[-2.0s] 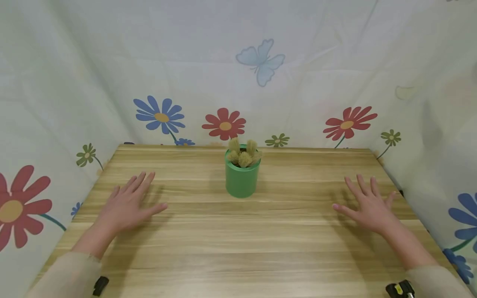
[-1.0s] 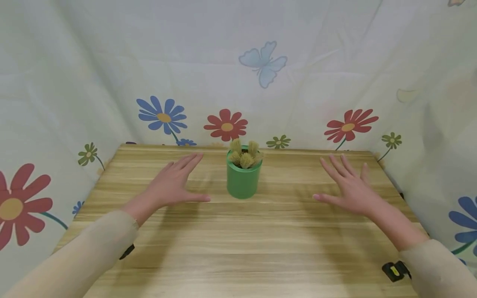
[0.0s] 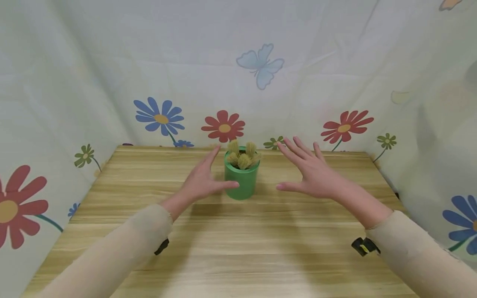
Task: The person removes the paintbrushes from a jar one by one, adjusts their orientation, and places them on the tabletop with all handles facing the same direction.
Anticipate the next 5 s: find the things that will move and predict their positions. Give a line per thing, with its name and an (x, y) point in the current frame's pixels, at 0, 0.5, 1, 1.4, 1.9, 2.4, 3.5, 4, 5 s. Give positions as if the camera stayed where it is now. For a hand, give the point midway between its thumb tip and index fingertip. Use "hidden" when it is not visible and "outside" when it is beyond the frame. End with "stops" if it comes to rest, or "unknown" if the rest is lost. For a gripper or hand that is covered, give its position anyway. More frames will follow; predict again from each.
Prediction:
wide paintbrush with orange handle: (255, 158) (255, 158) (255, 158) (255, 158) (255, 158) (253, 158) (256, 152) (264, 144) (280, 170)
left hand: (225, 163) (228, 163) (231, 163) stops
right hand: (273, 165) (264, 160) (260, 155) (256, 156) (252, 158) (249, 158) (258, 140) (276, 117) (278, 143)

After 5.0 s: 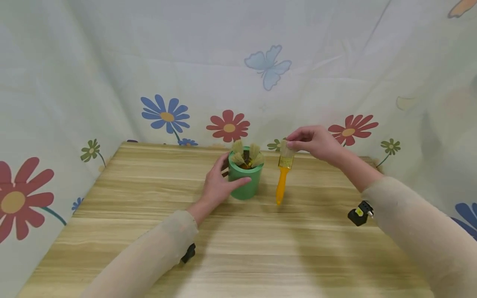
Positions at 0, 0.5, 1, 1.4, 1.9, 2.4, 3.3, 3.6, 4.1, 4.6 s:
wide paintbrush with orange handle: (283, 171) (280, 181) (278, 192) (276, 197) (275, 201) stops
right hand: (282, 144) (276, 155) (273, 164) (269, 168) (269, 173) (268, 174) (274, 157) (274, 152) (263, 155) (256, 159)

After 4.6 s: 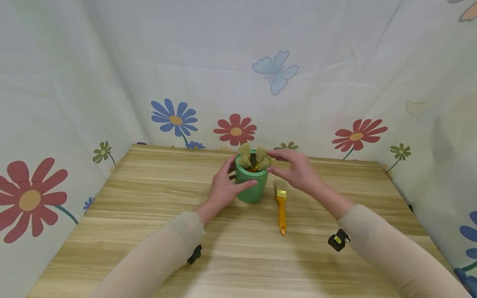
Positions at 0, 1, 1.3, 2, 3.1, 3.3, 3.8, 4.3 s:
narrow paintbrush with orange handle: (265, 164) (263, 163) (263, 162) (270, 151) (314, 178) (313, 187) (306, 202) (304, 208)
right hand: (263, 162) (259, 161) (263, 155) (287, 134) (321, 153) (315, 162) (303, 173) (296, 179)

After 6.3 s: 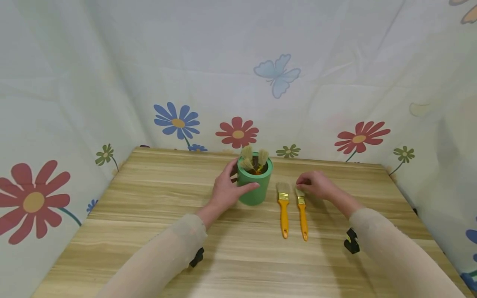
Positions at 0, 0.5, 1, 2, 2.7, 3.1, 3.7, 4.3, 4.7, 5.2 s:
narrow paintbrush with orange handle: (262, 160) (262, 160) (262, 160) (262, 160) (262, 160) (262, 160) (262, 162) (263, 160) (265, 157) (273, 144)
right hand: (291, 185) (292, 183) (296, 175) (276, 159) (261, 154) (256, 154) (256, 154) (256, 151) (263, 141) (280, 121)

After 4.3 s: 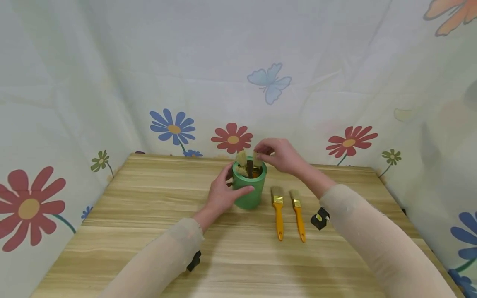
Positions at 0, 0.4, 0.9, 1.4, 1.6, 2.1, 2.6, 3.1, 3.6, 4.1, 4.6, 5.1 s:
narrow paintbrush with orange handle: (257, 164) (260, 160) (267, 148) (295, 142) (305, 150) (320, 182) (329, 205) (327, 212) (325, 217) (323, 217) (319, 216) (319, 216)
right hand: (251, 155) (257, 145) (272, 125) (302, 121) (311, 127) (322, 159) (322, 180) (317, 183) (311, 188) (307, 189) (304, 188) (303, 186)

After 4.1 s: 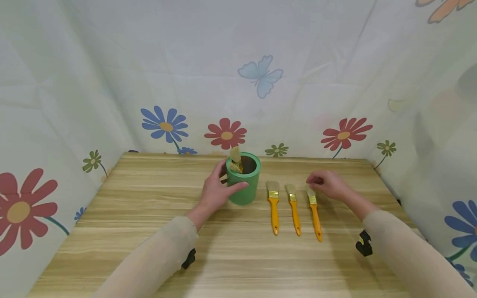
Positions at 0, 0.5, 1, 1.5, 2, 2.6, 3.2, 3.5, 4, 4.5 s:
narrow paintbrush with orange handle: (315, 212) (309, 212) (309, 212) (306, 217) stops
right hand: (302, 184) (299, 183) (298, 181) (301, 175) (292, 163) (271, 155) (251, 153) (244, 151) (235, 150) (228, 152)

